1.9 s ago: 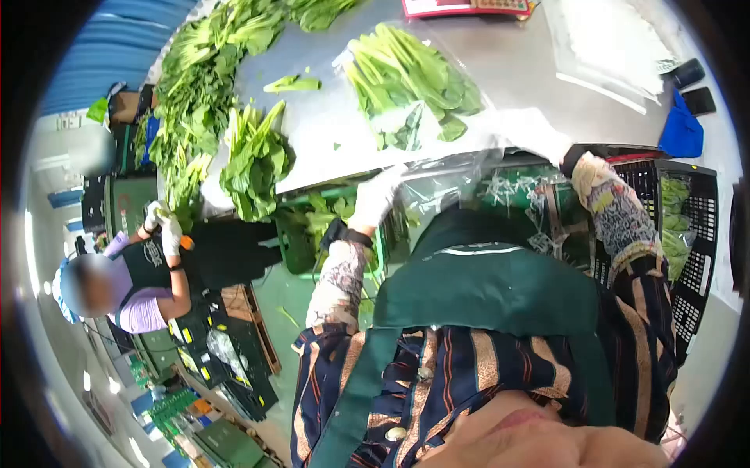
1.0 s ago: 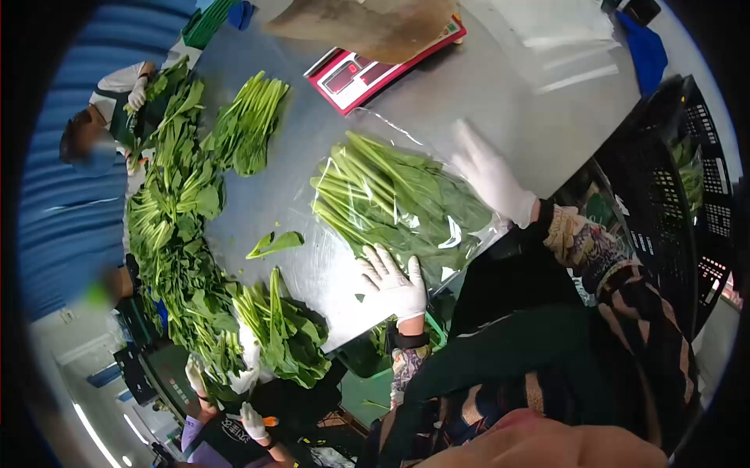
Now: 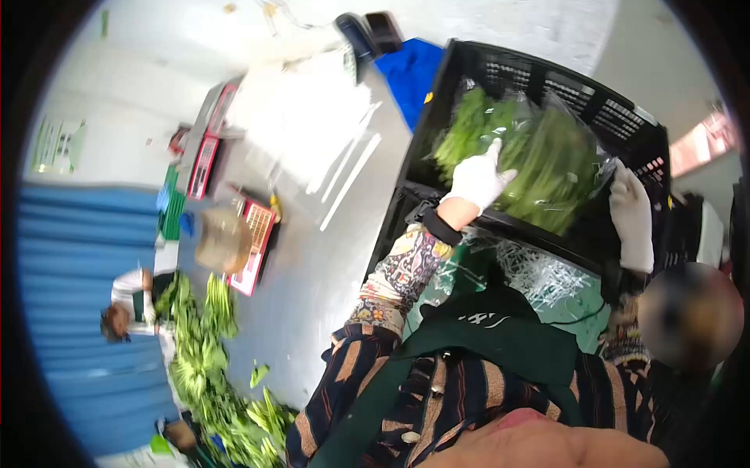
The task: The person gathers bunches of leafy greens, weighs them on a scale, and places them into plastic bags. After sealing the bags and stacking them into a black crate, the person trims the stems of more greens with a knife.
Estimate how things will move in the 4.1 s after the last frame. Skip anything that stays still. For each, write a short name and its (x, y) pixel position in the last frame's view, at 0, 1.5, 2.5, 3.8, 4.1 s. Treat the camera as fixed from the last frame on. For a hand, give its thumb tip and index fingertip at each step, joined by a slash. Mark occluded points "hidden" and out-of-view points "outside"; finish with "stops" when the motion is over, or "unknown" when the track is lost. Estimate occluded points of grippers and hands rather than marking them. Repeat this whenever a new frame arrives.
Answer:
clear bag of leafy greens: (553, 166) hidden (512, 154) stops
bunch of leafy greens: (219, 307) (218, 299) (225, 227) stops
bunch of broad-leaved greens: hidden hidden (193, 307) (210, 298) (201, 259)
left hand: (507, 176)/(494, 147) (227, 301)/(217, 299) (188, 252)/(195, 253) (195, 282)/(202, 281) (184, 241)/(189, 243)
right hand: (622, 176)/(609, 160) (243, 258)/(249, 257) (260, 255)/(262, 260) (289, 266)/(288, 268) (280, 269)/(280, 270)

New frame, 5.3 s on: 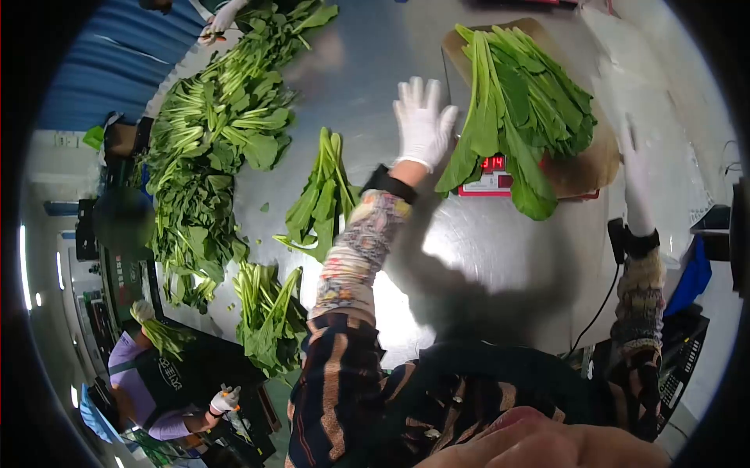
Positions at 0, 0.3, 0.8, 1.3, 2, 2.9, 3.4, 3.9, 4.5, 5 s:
brown plastic sheet: (551, 135) (529, 146) (456, 257) (455, 251) (456, 255) (462, 249) (465, 251) (462, 252) (548, 324) (614, 356)
bunch of leafy greens: (527, 99) (504, 125) (430, 263) (437, 257) (436, 263) (443, 262) (447, 267) (454, 263) (566, 342) (617, 380)
small leafy stalk: (299, 247) (299, 247) (299, 247) (284, 270) hidden hidden hidden hidden hidden hidden
left hand: (451, 111)/(430, 84) (475, 139)/(453, 120) (428, 303)/(389, 290) (295, 245)/(281, 251) (383, 271)/(371, 260) (379, 285)/(377, 278) (461, 292)/(435, 259) (419, 295)/(432, 297) (573, 297)/(571, 290) (645, 253)/(642, 245)
right hand: (626, 130)/(626, 119) (578, 173)/(572, 146) (497, 295)/(494, 276) (497, 291)/(495, 276) (501, 289)/(504, 265) (512, 286)/(507, 271) (520, 285)/(510, 276) (520, 291)/(506, 285) (581, 404)/(589, 394) (591, 448)/(600, 443)

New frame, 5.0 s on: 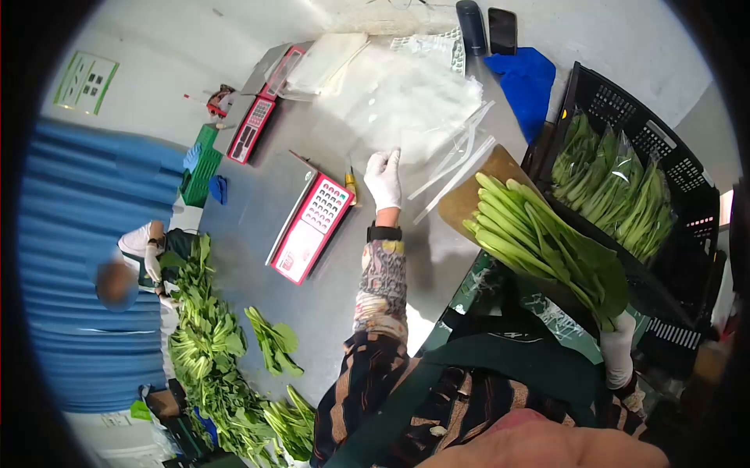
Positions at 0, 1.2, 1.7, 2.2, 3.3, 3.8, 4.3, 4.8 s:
brown plastic sheet: (527, 228) (370, 283) (283, 294) (237, 253) hidden hidden (297, 220) (297, 220)
bunch of leafy greens: (545, 240) (369, 292) (242, 329) (307, 345) (307, 345) (335, 406) (338, 405) (344, 408)
clear plastic bag: (428, 129) (397, 290) (283, 338) (315, 346) (379, 354) (377, 377) (378, 375) (385, 379)
left hand: (416, 163)/(412, 162) (384, 330)/(406, 299) (254, 415)/(285, 394) (288, 342)/(234, 349) (401, 395)/(416, 392) (418, 410)/(428, 409) (421, 406)/(434, 405) (425, 406)/(438, 404)
right hand: (597, 313)/(598, 299) (411, 340)/(383, 322) (272, 400)/(237, 401) (455, 166)/(437, 145) (404, 307)/(404, 301) (437, 414)/(437, 411) (453, 420)/(456, 413) (450, 420)/(450, 415)

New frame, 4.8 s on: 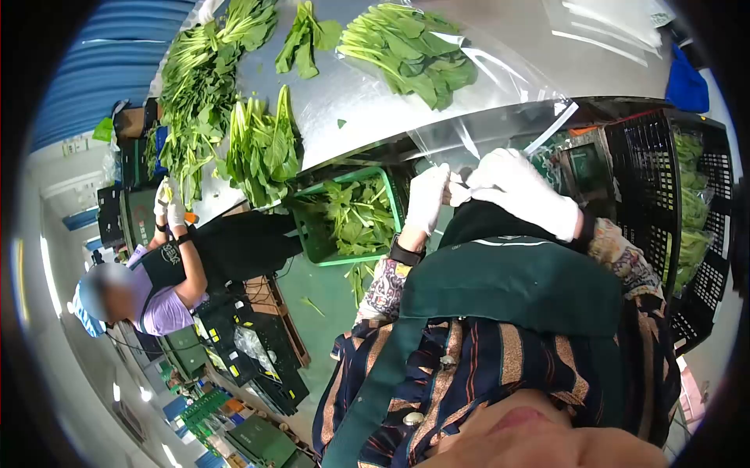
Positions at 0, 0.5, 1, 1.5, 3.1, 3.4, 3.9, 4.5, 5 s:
clear bag of leafy greens: (691, 252) (691, 252) (691, 252) (691, 252) (691, 252) (700, 212) (680, 224) (673, 214) (675, 218)
bunch of leafy greens: (408, 53) (405, 54) (404, 52) (407, 48) (690, 269) (673, 259) (670, 283) (669, 287) (690, 271)
clear plastic bag: (451, 88) (442, 96) (431, 88) (416, 66) (684, 265) (669, 257) (666, 280) (667, 287) (691, 270)
left hand: (446, 167)/(455, 180) (429, 179)/(439, 189) (411, 162)/(401, 132) (367, 118)/(356, 112) (683, 234)/(685, 222) (682, 204)/(687, 180) (687, 217)/(684, 208) (671, 256)/(666, 248) (687, 232)/(681, 229)
right hand: (479, 194)/(480, 190) (572, 228)/(567, 214) (519, 101)/(507, 87) (488, 81)/(482, 73) (683, 310)/(680, 299) (671, 287)/(666, 281) (678, 309)/(671, 309) (669, 323)/(664, 327) (687, 269)/(699, 260)

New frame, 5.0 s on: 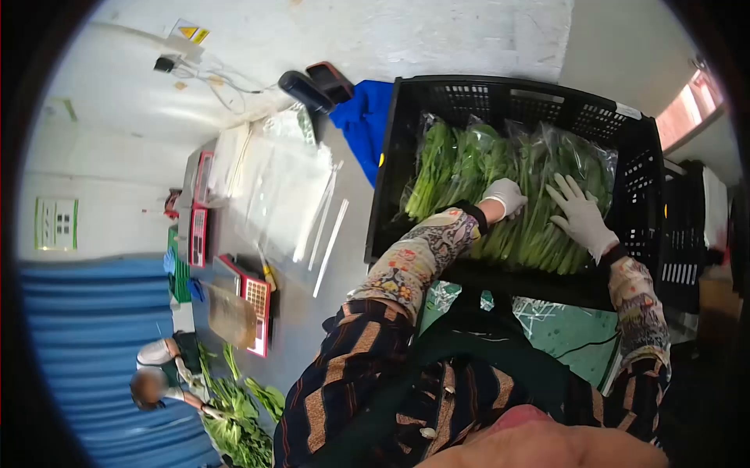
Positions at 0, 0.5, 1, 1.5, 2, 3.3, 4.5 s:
bunch of leafy greens: (568, 205) (531, 163) hidden hidden hidden hidden hidden
large bunch of leafy greens: (311, 462) (311, 462) (311, 462) (307, 458) (293, 434) (221, 324) (210, 351)
clear plastic bag: (568, 199) (531, 163) hidden hidden hidden hidden hidden
left hand: (524, 198)/(520, 206) (377, 283)/(381, 280) (311, 415)/(288, 426) (310, 454)/outside (295, 425)/(298, 418) (216, 323)/(217, 331) (270, 372)/(271, 377)
right hand: (562, 217)/(559, 185) (496, 218)/(481, 216) (358, 277)/(360, 269) (294, 417)/(295, 415) (285, 435)/(280, 421) (212, 305)/(211, 301) (203, 371)/(204, 363)

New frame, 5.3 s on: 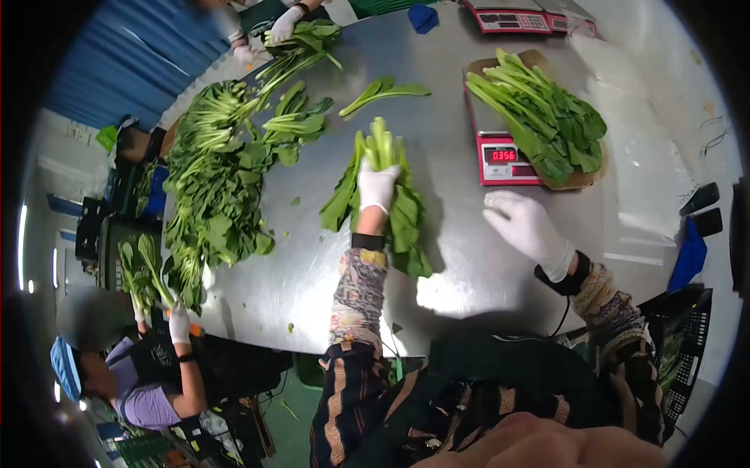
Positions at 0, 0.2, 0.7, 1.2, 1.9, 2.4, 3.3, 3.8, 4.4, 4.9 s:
brown plastic sheet: (545, 123) (545, 123) (545, 123) (545, 123) (535, 121) (487, 264) (635, 336) (644, 333) (643, 313) (644, 298)
large bunch of leafy greens: (539, 115) (539, 115) (539, 115) (539, 115) (535, 121) (503, 276) (636, 342) (646, 339) (646, 320) (645, 310)
clear plastic bag: hidden hidden hidden hidden hidden hidden hidden (658, 217) (662, 230) (649, 313)
handful of leafy greens: (393, 193) (378, 182) (370, 180) (373, 187) stops
left hand: (399, 166)/(386, 153) (387, 167)/(351, 148) (394, 160)/(358, 138) (419, 153)/(407, 141) (503, 143)/(502, 148) (492, 311)/(495, 308) (591, 277)/(593, 260) (639, 232)/(637, 228) (644, 241)/(642, 236) (634, 381)/(639, 377)
right hand: (490, 212)/(490, 202) (513, 130)/(514, 127) (531, 75)/(535, 73) (520, 202)/(521, 179) (571, 130)/(574, 128) (550, 267)/(544, 246) (616, 395)/(623, 390) (625, 400)/(634, 392) (634, 371)/(643, 361) (631, 361)/(636, 352)

